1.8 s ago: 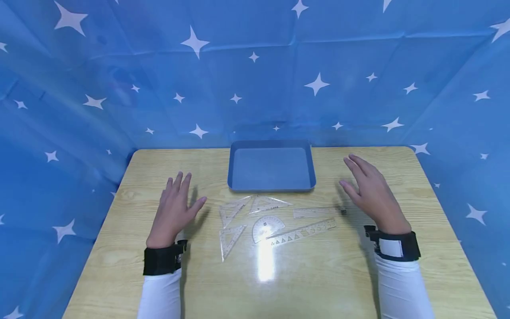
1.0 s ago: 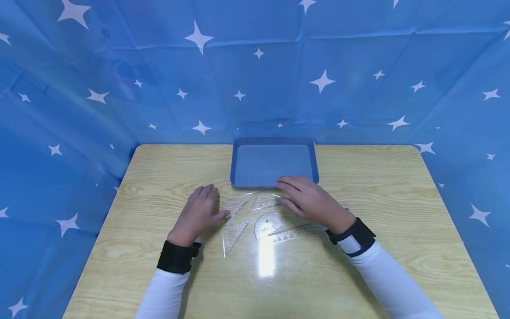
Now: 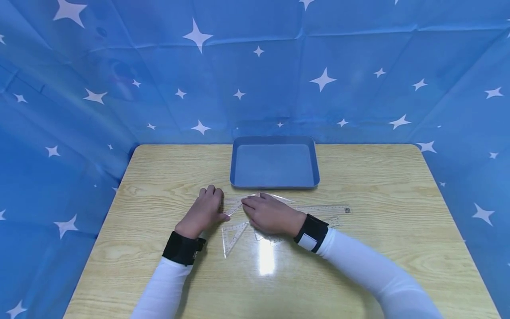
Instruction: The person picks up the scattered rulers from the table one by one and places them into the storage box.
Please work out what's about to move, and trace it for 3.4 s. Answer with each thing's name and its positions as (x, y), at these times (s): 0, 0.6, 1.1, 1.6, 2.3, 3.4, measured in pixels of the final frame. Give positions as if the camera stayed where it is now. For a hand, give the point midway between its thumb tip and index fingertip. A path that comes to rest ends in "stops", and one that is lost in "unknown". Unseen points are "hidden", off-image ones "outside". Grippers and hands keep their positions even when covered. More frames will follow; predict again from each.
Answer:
clear plastic triangle ruler: (233, 206) (231, 206) (230, 206) (229, 207) (229, 209) (240, 183)
left hand: (225, 209) (224, 208) (223, 208) (218, 208) (220, 209) (235, 178)
right hand: (245, 212) (240, 205) (241, 201) (241, 201) (243, 200) (250, 178)

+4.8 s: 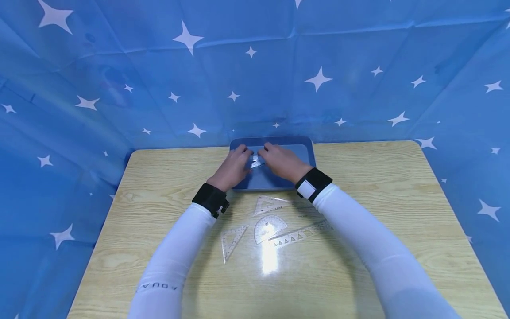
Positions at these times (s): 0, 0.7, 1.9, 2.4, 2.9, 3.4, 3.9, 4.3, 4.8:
left hand: (252, 162) (252, 163) (249, 164) (251, 162) (247, 168) (241, 181) (236, 197) (233, 210) (235, 229)
right hand: (261, 159) (273, 169) (278, 176) (277, 173) (269, 187) (255, 206) (242, 219) (242, 228) (241, 230)

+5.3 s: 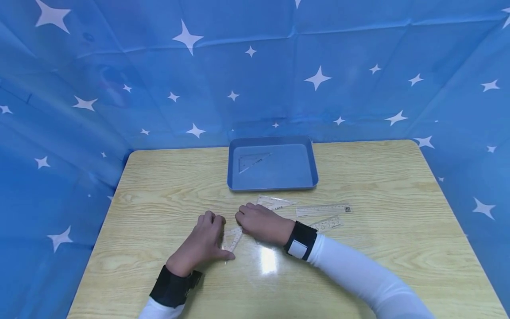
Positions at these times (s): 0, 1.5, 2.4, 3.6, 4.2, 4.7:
clear plastic triangle ruler: (231, 238) (231, 231) (228, 227) (231, 223) (235, 206) (249, 184)
left hand: (229, 239) (223, 233) (221, 228) (223, 217) (228, 197) (245, 185)
right hand: (240, 224) (239, 222) (234, 223) (234, 214) (242, 194) (254, 181)

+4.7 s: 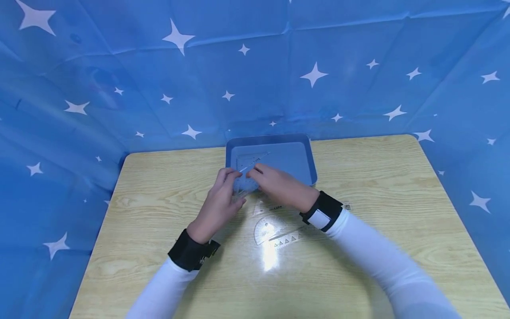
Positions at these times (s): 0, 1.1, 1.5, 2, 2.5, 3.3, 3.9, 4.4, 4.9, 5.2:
clear plastic triangle ruler: (245, 186) (257, 158) (255, 159) (254, 159) (254, 159) (249, 162) stops
left hand: (242, 186) (250, 161) (249, 162) (249, 160) (249, 162) (255, 173) (259, 205) (261, 206) (262, 211) (263, 215)
right hand: (252, 182) (263, 158) (276, 158) (290, 159) (290, 162) (290, 188) (282, 207) stops

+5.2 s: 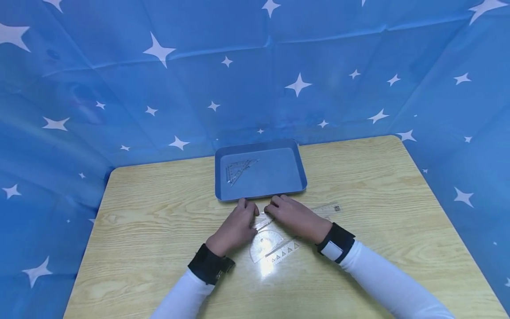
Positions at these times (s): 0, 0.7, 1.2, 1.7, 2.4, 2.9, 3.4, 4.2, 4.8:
clear plastic triangle ruler: (263, 220) (262, 220) (261, 220) (260, 220) (259, 217) (255, 194) (253, 181) (251, 166) (246, 164)
left hand: (255, 222) (250, 221) (249, 222) (250, 220) (250, 210) (249, 193) (246, 181) (241, 170) (239, 167)
right hand: (270, 210) (269, 211) (270, 212) (269, 211) (266, 209) (262, 189) (260, 177) (270, 168) (268, 196)

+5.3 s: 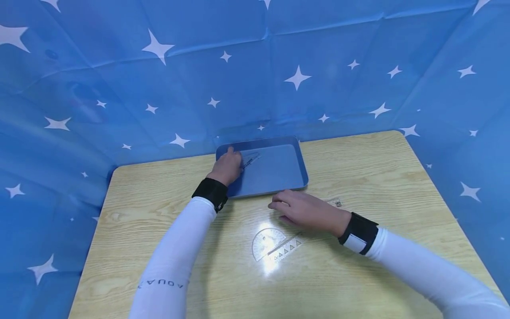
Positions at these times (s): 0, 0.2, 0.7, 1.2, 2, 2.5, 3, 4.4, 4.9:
clear plastic protractor: (268, 242) (268, 242) (268, 242) (268, 242) (265, 241) (265, 235) (263, 233) (261, 232) (258, 222)
left hand: (241, 164) (241, 164) (242, 162) (245, 181) (256, 218) (258, 236) (255, 231) (252, 226) (250, 216)
right hand: (274, 211) (273, 214) (271, 225) (272, 230) (270, 229) (272, 225) (269, 224) (267, 227) (264, 216)

